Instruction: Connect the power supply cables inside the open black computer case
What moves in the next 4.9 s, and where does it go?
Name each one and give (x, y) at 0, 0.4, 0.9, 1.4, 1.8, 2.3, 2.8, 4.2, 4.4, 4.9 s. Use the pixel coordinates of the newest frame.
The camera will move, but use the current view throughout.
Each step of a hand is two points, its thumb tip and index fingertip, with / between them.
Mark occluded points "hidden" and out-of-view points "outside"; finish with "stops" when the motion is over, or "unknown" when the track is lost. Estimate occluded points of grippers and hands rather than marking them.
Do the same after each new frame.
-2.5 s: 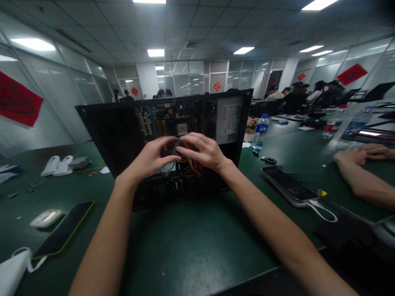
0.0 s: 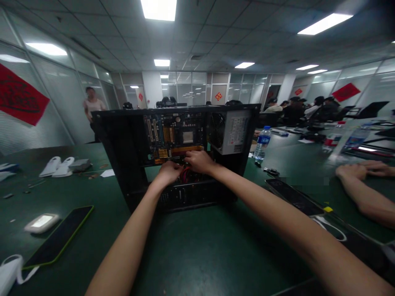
left hand: (182, 169)/(179, 178) (182, 170)/(179, 177) (181, 169)/(179, 176) (181, 169)/(179, 175) (181, 168)/(181, 175) (182, 167)/(182, 174) (183, 165)/(182, 170) (185, 165)/(184, 170) (184, 163)/(183, 168) (184, 162)/(181, 165)

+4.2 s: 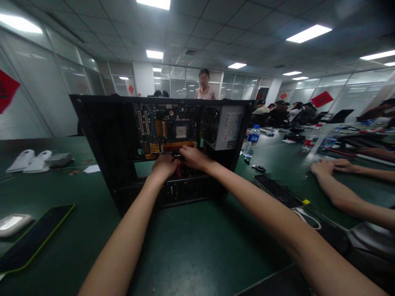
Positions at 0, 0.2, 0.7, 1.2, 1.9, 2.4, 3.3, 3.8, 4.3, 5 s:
bundle of multicolored power cables with black connector: (181, 169) (180, 168) (179, 167) (180, 166) (181, 166) (181, 166) (183, 166) (179, 164) (183, 166) (189, 159)
left hand: (178, 161)/(176, 166) (177, 159)/(175, 165) (176, 158)/(173, 161) (177, 158)/(174, 161) (176, 158)/(173, 161) (173, 156)/(172, 159) (182, 161)/(180, 164) (177, 153)/(175, 159) (179, 157)/(177, 163) (186, 154)/(185, 149)
right hand: (183, 161)/(181, 158) (183, 160)/(180, 157) (185, 161)/(183, 158) (188, 158)/(187, 159) (188, 158)/(187, 159) (188, 153)/(187, 154) (186, 156)/(185, 158) (178, 170)/(179, 175) unknown

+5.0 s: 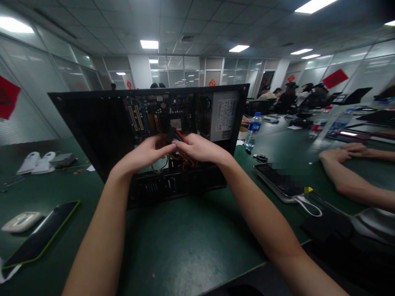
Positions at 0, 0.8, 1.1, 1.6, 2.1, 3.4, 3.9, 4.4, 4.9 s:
bundle of multicolored power cables with black connector: (183, 153) (181, 153) (181, 157) (181, 157) (181, 158) (181, 155) (182, 163) (178, 159) (175, 163)
left hand: (178, 148)/(178, 143) (170, 155)/(171, 154) (172, 153)/(170, 153) (174, 152)/(171, 147) (173, 154)/(167, 154) (174, 160)/(173, 139) (172, 158)/(174, 141) (176, 151)/(173, 160) (173, 157)/(169, 166)
right hand: (169, 143)/(182, 157) (172, 136)/(181, 149) (171, 144)/(179, 152) (169, 143)/(180, 151) (168, 142)/(177, 153) (179, 137)/(174, 138) (174, 157)/(165, 157) (180, 145)/(177, 145) (181, 154)/(179, 153)

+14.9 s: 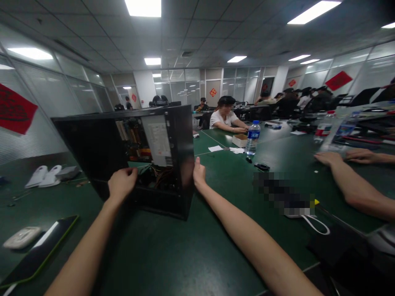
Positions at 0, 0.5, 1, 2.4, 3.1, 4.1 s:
bundle of multicolored power cables with black connector: (151, 173) (187, 169) (185, 166) (169, 174) (173, 166) (172, 164)
open black computer case: (137, 160) (151, 159) (165, 157) stops
left hand: (135, 170)/(135, 174) (178, 172)/(178, 176) (187, 174)/(180, 178) (168, 170)/(171, 170) (160, 158)/(165, 148) (167, 159)/(167, 144)

